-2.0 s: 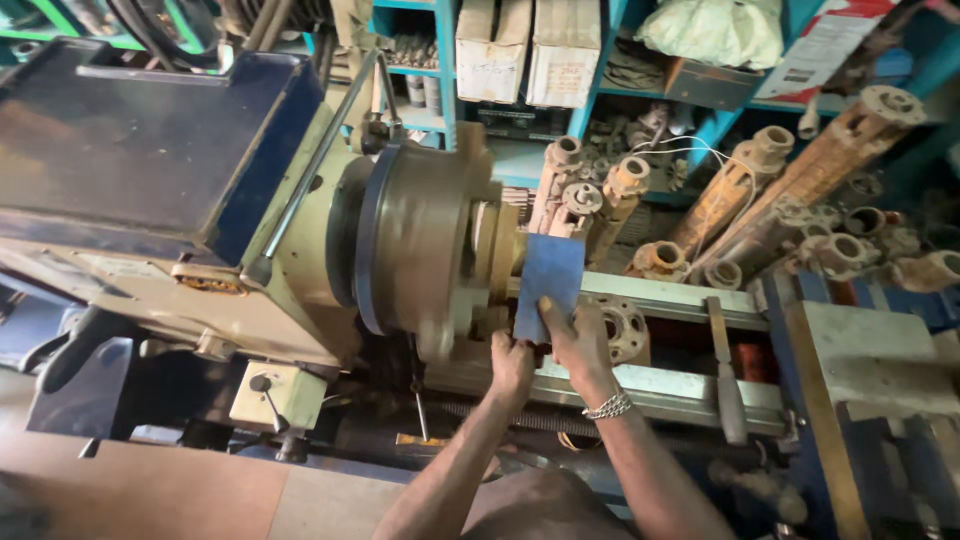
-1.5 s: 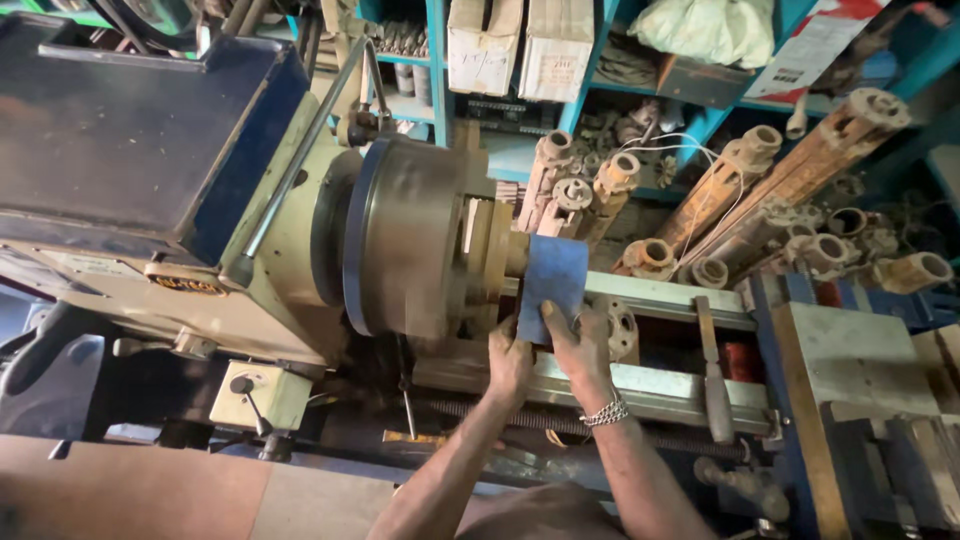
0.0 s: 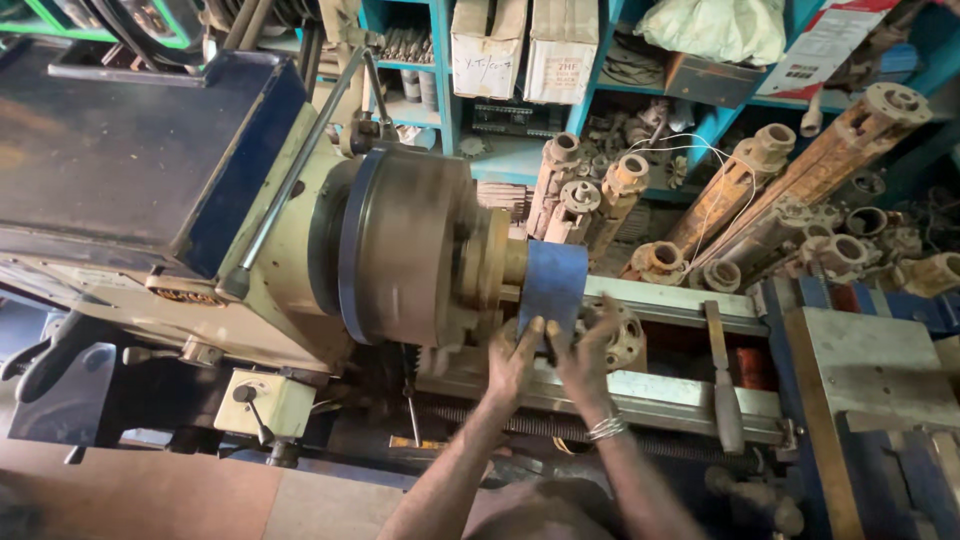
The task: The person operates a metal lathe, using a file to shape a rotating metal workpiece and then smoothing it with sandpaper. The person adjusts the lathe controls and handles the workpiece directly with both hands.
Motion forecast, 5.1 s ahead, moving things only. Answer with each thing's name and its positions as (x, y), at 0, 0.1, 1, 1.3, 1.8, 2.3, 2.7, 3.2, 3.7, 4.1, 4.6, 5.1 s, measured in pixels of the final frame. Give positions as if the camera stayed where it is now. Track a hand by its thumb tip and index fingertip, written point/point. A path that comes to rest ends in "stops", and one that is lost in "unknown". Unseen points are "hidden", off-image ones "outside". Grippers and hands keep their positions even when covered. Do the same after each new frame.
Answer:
blue-backed sandpaper strip: (552, 282) (554, 284) (535, 279) (533, 280) (531, 279) (525, 401) (582, 380) (557, 374) (545, 316) (541, 312) (536, 273) (544, 271)
left hand: (539, 323)/(543, 331) (537, 323)/(543, 329) (519, 317)/(524, 312) (518, 319)/(524, 315) (509, 310)/(512, 312) (525, 375)/(530, 369) (552, 417)/(556, 413) (548, 406)/(548, 391) (529, 372)/(528, 368) (534, 354)/(530, 372) (526, 338)/(526, 361) (530, 337)/(540, 342)
right hand: (557, 324)/(588, 299) (556, 315)/(566, 311) (531, 304)/(532, 313) (532, 304)/(538, 313) (532, 291)/(534, 291) (547, 344)/(550, 346) (603, 331)/(604, 316) (602, 305)/(609, 265) (591, 244)/(600, 219) (571, 258)/(578, 245) (528, 312)/(518, 294) (534, 315)/(523, 299)

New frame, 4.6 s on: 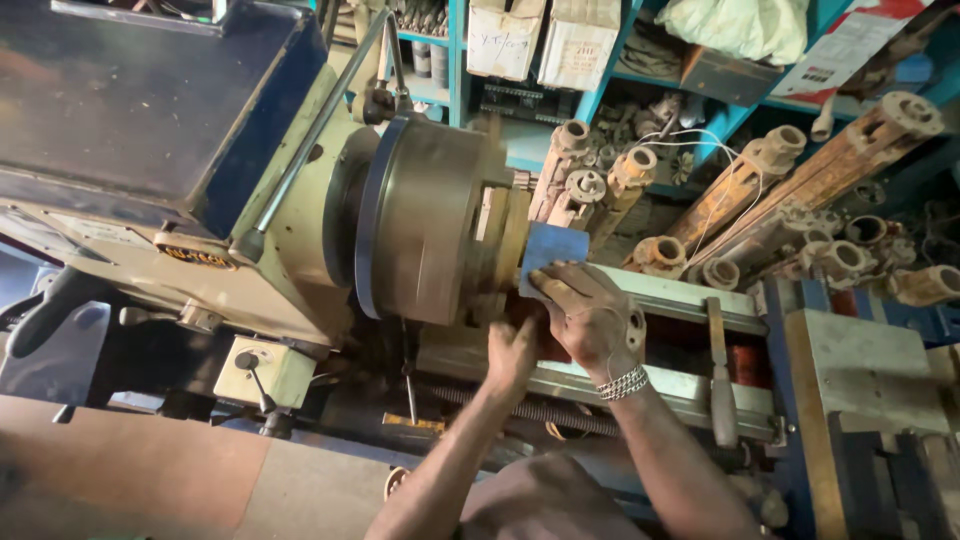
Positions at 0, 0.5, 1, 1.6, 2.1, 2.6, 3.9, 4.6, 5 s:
blue-backed sandpaper strip: (552, 252) (560, 249) (569, 264) (512, 387) (565, 356) (539, 282) (555, 251) (556, 254) (559, 259)
left hand: (536, 318)/(534, 340) (541, 316)/(550, 322) (548, 325)/(553, 339) (555, 417)/(554, 412) (534, 416)/(522, 404) (536, 310)/(542, 325) (536, 307)/(541, 315) (538, 310)/(537, 328) (540, 308)/(540, 324)
right hand: (547, 289)/(539, 271) (552, 293)/(542, 276) (560, 288)/(559, 274) (527, 373)/(522, 362) (631, 310)/(644, 299) (556, 257)/(551, 244) (539, 305)/(534, 292) (542, 306)/(539, 295) (551, 308)/(546, 297)

